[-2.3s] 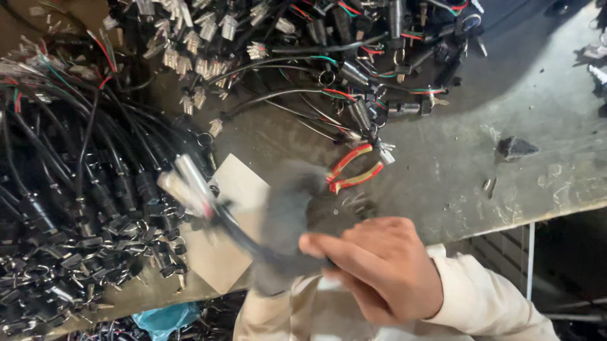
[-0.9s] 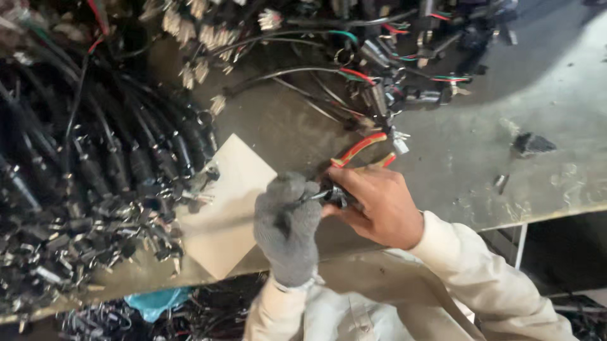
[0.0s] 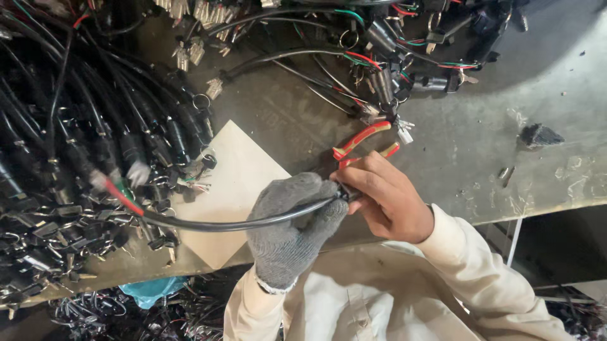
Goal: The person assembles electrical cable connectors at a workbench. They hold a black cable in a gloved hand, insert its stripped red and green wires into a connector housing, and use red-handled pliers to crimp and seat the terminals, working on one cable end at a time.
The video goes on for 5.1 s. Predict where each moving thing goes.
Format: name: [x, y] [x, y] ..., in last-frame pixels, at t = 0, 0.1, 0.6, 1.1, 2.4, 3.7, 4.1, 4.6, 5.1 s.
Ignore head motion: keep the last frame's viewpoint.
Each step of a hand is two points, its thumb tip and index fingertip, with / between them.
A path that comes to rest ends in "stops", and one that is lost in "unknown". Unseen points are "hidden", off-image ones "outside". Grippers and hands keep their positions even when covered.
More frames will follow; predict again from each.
red and yellow pliers: [358, 148] [358, 148] [358, 148] [358, 148] [356, 151] [339, 196] [347, 203] [341, 200] [358, 206]
black cable with key switch: [261, 223] [262, 223] [261, 189] [261, 194] [290, 128] [315, 126] [328, 130] [342, 121] [381, 166]
left hand: [337, 209]/[323, 193] [338, 208]/[322, 193] [325, 205]/[304, 167] [347, 229]/[340, 186] [309, 209]/[314, 194] [333, 222]/[285, 183] [320, 216]/[293, 188] [330, 226]/[305, 175] [335, 248]/[329, 191]
right hand: [347, 203]/[337, 174] [347, 203]/[337, 175] [343, 197]/[331, 183] [338, 209]/[321, 203] [355, 173]/[364, 141] [341, 212]/[343, 183] [351, 208]/[357, 191] [340, 205]/[350, 187] [335, 219]/[337, 187]

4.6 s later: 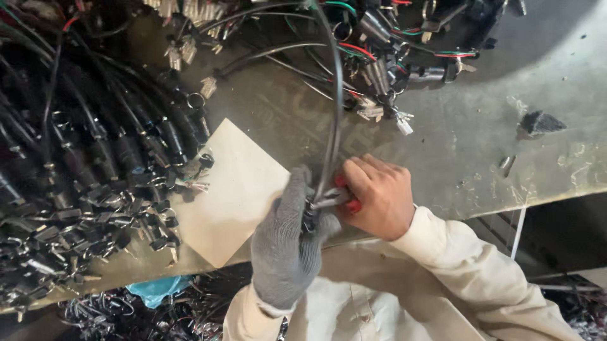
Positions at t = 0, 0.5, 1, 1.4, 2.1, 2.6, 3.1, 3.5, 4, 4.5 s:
red and yellow pliers: [341, 196] [359, 203] [353, 199] [365, 202] [354, 152] stops
black cable with key switch: [338, 118] [373, 163] [385, 170] [385, 165] outside stops
black cable with key switch: [311, 45] [311, 45] [311, 45] [311, 45] [318, 51] [319, 122] [295, 233] [344, 204] [418, 207] [234, 178]
left hand: [331, 223]/[304, 173] [335, 245]/[328, 189] [339, 243]/[341, 187] [335, 238]/[333, 184] [284, 172]/[246, 134] [311, 216]/[316, 201] [227, 222]/[258, 206] [351, 235]/[345, 194] [376, 239]/[373, 215] [314, 191]/[303, 167]
right hand: [341, 201]/[350, 184] [336, 215]/[337, 183] [332, 186]/[343, 178] [336, 190]/[342, 172] [352, 85]/[374, 71] [337, 160]/[313, 178] [313, 249]/[328, 233] [376, 239]/[371, 226] outside/[547, 158] [344, 196]/[329, 176]

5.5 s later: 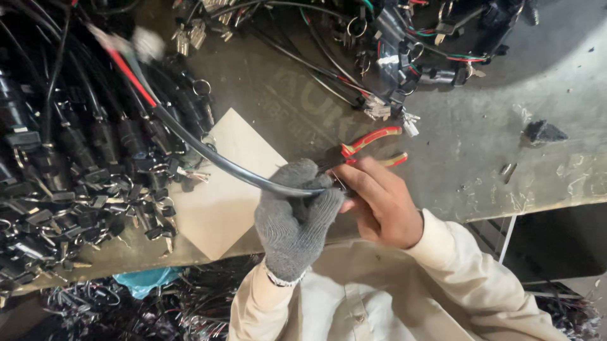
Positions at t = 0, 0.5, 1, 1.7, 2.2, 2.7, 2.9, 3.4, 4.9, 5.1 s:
red and yellow pliers: [360, 152] [360, 152] [360, 152] [351, 162] [349, 180] [356, 193] [357, 191] [354, 194] [341, 186] [353, 157]
black cable with key switch: [242, 173] [266, 174] [256, 220] [305, 109] [401, 166] [381, 151] [379, 158] [348, 134] [357, 147] [101, 144]
left hand: [329, 194]/[307, 170] [344, 217]/[337, 194] [354, 247]/[354, 224] [308, 204]/[313, 182] [331, 236]/[327, 207] [337, 245]/[321, 199] [340, 250]/[328, 191] [342, 226]/[304, 182] [311, 212]/[288, 173] [189, 185]/[140, 169]
right hand: [346, 196]/[337, 167] [342, 212]/[342, 213] [358, 237]/[334, 228] [346, 183]/[358, 141] [354, 185]/[348, 167] [339, 194]/[353, 176] [335, 194]/[354, 176] [357, 203]/[358, 183] [339, 193]/[351, 169] [338, 158]/[365, 115]

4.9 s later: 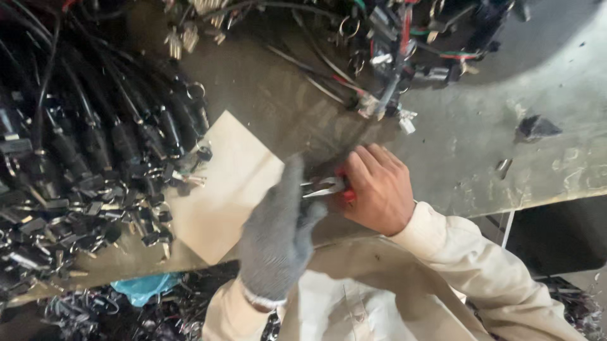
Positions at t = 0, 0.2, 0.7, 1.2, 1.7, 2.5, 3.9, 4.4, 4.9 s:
red and yellow pliers: [337, 187] [347, 157] [364, 150] stops
black cable with key switch: [351, 147] [92, 150] [132, 117] stops
black cable with key switch: outside outside [360, 118] [367, 125] [310, 236] [458, 219] [255, 209] [278, 119] [244, 186]
left hand: [307, 213]/[284, 174] [184, 189]/[133, 174] [323, 191]/[301, 147] [311, 210]/[319, 196] [202, 245]/[259, 221] [407, 244]/[405, 236] [333, 211]/[314, 173] [350, 201]/[319, 154] [332, 210]/[337, 183]
right hand: [336, 194]/[346, 169] [333, 158]/[359, 115] [350, 139]/[359, 94] [359, 162]/[324, 184] [320, 243]/[334, 230] [590, 183]/[509, 220] [350, 205]/[340, 177] [350, 173]/[342, 177] [337, 216]/[340, 221]

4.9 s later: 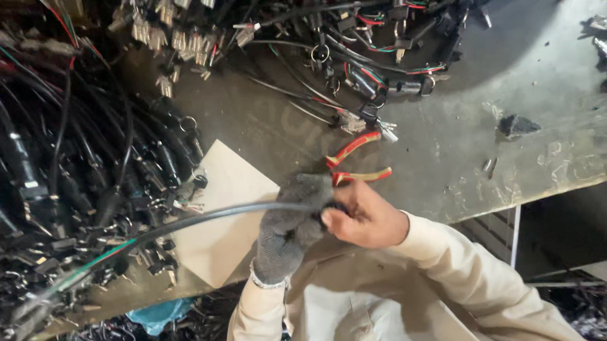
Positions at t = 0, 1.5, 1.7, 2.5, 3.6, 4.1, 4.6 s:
red and yellow pliers: [345, 166] [356, 200] [347, 205] [347, 214] [349, 213] [352, 215] [331, 177]
black cable with key switch: [237, 209] [363, 132] [370, 133] [360, 140] [379, 138] [379, 152] [38, 201]
left hand: [323, 225]/[325, 199] [334, 242]/[325, 204] [339, 252]/[324, 207] [324, 235]/[288, 204] [331, 235]/[297, 195] [325, 245]/[316, 201] [131, 214]/[28, 198]
right hand: [330, 229]/[334, 234] [349, 201]/[346, 190] [345, 200]/[343, 186] [350, 221]/[341, 187] [347, 215]/[347, 196] [341, 224]/[335, 199] [286, 136]/[290, 91]

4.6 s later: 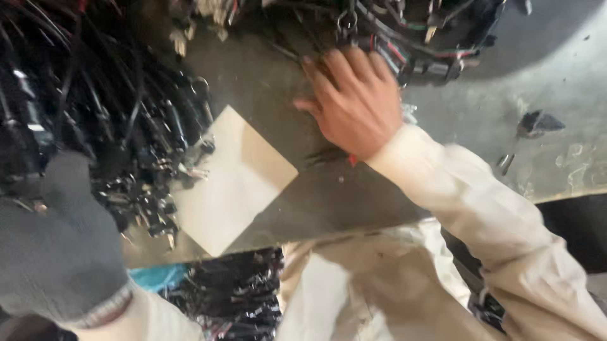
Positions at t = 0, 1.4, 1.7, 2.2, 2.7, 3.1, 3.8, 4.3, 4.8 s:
red and yellow pliers: [343, 157] [404, 152] [350, 172] [345, 180] [361, 146] stops
black cable with key switch: [346, 57] [329, 100] [392, 116] [343, 120] [0, 149] hidden hidden hidden hidden
black cable with key switch: [432, 69] [432, 69] [432, 69] [432, 69] [434, 61] [446, 42] [338, 225] [310, 202] [415, 225]
left hand: [138, 170]/[32, 138] [326, 190]/[285, 149] [337, 215]/[306, 164] [327, 199]/[291, 160] [168, 147]/[77, 117] [369, 197]/[346, 147] [380, 194]/[385, 168] [304, 216]/[329, 195] [402, 267]/[396, 249]
right hand: [302, 110]/[312, 61] [384, 175]/[379, 153] [347, 181]/[344, 156] [349, 190]/[346, 168] [360, 81]/[387, 46] [454, 76]/[462, 78] [334, 248]/[326, 234] [368, 209]/[375, 186] [601, 142]/[518, 199]

